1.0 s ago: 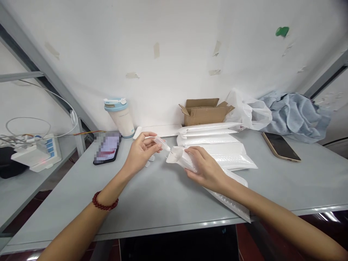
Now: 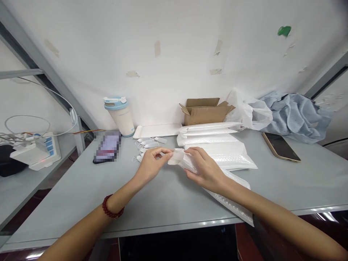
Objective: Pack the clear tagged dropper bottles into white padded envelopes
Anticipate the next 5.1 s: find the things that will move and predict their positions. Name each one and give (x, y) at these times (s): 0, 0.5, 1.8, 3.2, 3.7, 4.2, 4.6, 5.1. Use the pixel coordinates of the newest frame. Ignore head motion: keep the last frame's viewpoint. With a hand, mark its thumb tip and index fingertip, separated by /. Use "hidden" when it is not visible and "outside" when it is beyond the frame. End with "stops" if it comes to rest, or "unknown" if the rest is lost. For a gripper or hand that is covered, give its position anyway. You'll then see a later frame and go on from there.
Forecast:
white padded envelope: (216, 187) (216, 187) (198, 197) (208, 190) (221, 196) (227, 207) (224, 207) (217, 204)
left hand: (173, 153)/(173, 155) (178, 156)/(180, 156) (180, 159)/(178, 150) (179, 178)/(186, 175) (177, 189)/(192, 182) (185, 186)/(191, 179) (181, 181)/(194, 180) (180, 178)/(188, 184)
right hand: (188, 169)/(183, 154) (188, 168)/(183, 153) (196, 150)/(196, 155) (229, 185)/(223, 175) (234, 187)/(223, 176) (206, 182)/(190, 176) (206, 181)/(189, 178) (201, 181)/(187, 176)

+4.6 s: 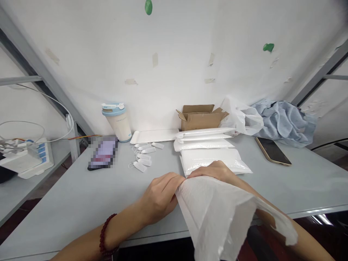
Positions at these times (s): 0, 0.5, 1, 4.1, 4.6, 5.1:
white padded envelope: (220, 212) (213, 209) (212, 165) (207, 209) (204, 209) (189, 169)
left hand: (178, 187)/(191, 186) (177, 183)/(185, 189) (187, 187)/(184, 188) (178, 189)/(185, 196) (181, 189)/(187, 196) (199, 199)/(199, 211)
right hand: (202, 186)/(186, 184) (197, 187)/(184, 181) (198, 186)/(196, 180) (198, 188)/(186, 181) (205, 189)/(188, 183) (188, 194)/(204, 138)

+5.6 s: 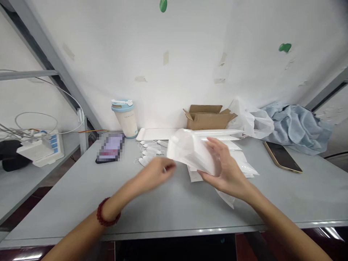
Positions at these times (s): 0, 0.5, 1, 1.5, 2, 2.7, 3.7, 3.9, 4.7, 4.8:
white padded envelope: (202, 161) (233, 199) (246, 207) (201, 164) (200, 170) (206, 186) (190, 219) (238, 187) (223, 150) (223, 150)
clear tagged dropper bottle: hidden (162, 148) (163, 145) (150, 138) (167, 149) hidden hidden hidden hidden hidden
left hand: (175, 168)/(177, 172) (158, 156)/(164, 156) (166, 150)/(166, 142) (148, 140)/(135, 131) (172, 155)/(175, 165) (180, 161)/(181, 157) (176, 161)/(174, 167) (182, 161)/(176, 169) (172, 136)/(172, 138) (170, 139)/(169, 136)
right hand: (201, 172)/(207, 139) (216, 186)/(231, 153) (229, 182)/(227, 166) (197, 172)/(194, 148) (194, 175)/(189, 153) (191, 168)/(195, 145) (186, 187)/(184, 189) unknown

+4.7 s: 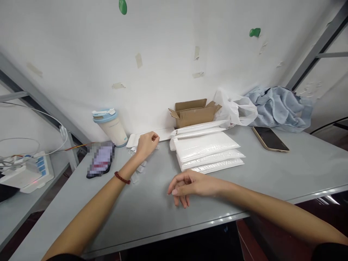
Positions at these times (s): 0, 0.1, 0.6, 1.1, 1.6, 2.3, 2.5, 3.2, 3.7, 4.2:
white padded envelope: (160, 136) (160, 136) (159, 135) (159, 136) (160, 135) (162, 135) (172, 154) (185, 166) (190, 170) (190, 172)
left hand: (161, 139)/(162, 140) (160, 141)/(159, 138) (157, 141)/(158, 139) (154, 140)/(159, 138) (159, 139)/(158, 136) (158, 146)/(167, 137) (171, 168)/(181, 162) (166, 163)/(169, 160) (154, 160)/(151, 168) unknown
right hand: (172, 196)/(169, 198) (174, 192)/(170, 195) (175, 187)/(172, 189) unknown

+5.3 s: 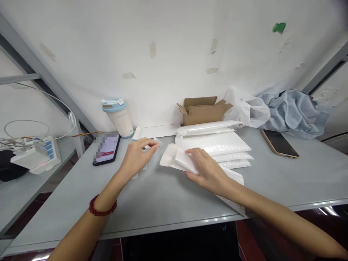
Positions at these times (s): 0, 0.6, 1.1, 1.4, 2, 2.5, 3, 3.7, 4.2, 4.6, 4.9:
white padded envelope: (206, 175) (206, 175) (206, 177) (206, 178) (205, 178) (205, 178) (206, 181) (208, 175) (208, 177) (208, 183) (204, 192)
clear tagged dropper bottle: (154, 144) (148, 141) (167, 156) hidden hidden hidden hidden hidden hidden hidden hidden
clear tagged dropper bottle: hidden hidden hidden hidden (148, 156) (169, 159) hidden hidden hidden hidden hidden
left hand: (157, 147)/(158, 149) (150, 138)/(148, 134) (167, 153)/(169, 155) (167, 155)/(172, 152) (149, 150)/(147, 147) (170, 159)/(171, 160) (170, 161)/(169, 169) (166, 146)/(165, 142) (172, 153)/(171, 152) (179, 157)/(180, 176) (176, 160)/(169, 171)
right hand: (188, 172)/(185, 155) (188, 171)/(185, 155) (187, 172)/(184, 155) (187, 175)/(182, 158) (186, 175)/(183, 157) (186, 175)/(182, 159) (184, 176)/(180, 162) (189, 163)/(190, 148) (188, 164)/(190, 149) (185, 170)/(185, 154) (184, 166)/(186, 150)

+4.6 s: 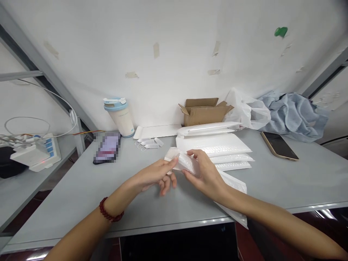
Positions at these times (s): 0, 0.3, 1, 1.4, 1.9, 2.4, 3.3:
white padded envelope: (211, 183) (207, 192) (210, 212) (252, 205) (226, 142) (223, 139) (223, 139)
white padded envelope: (158, 131) (158, 131) (158, 131) (158, 131) (158, 131) (162, 130) (163, 122)
left hand: (180, 157)/(181, 176) (177, 160)/(170, 171) (174, 159)/(179, 155) (179, 164)/(179, 162) (187, 138)/(178, 145) (164, 137)/(163, 133) (145, 124)/(154, 114)
right hand: (186, 170)/(187, 154) (185, 166)/(187, 151) (191, 158)/(188, 149) (192, 161)/(184, 163) (183, 179)/(176, 177) (187, 170)/(185, 172) (215, 151)/(212, 148)

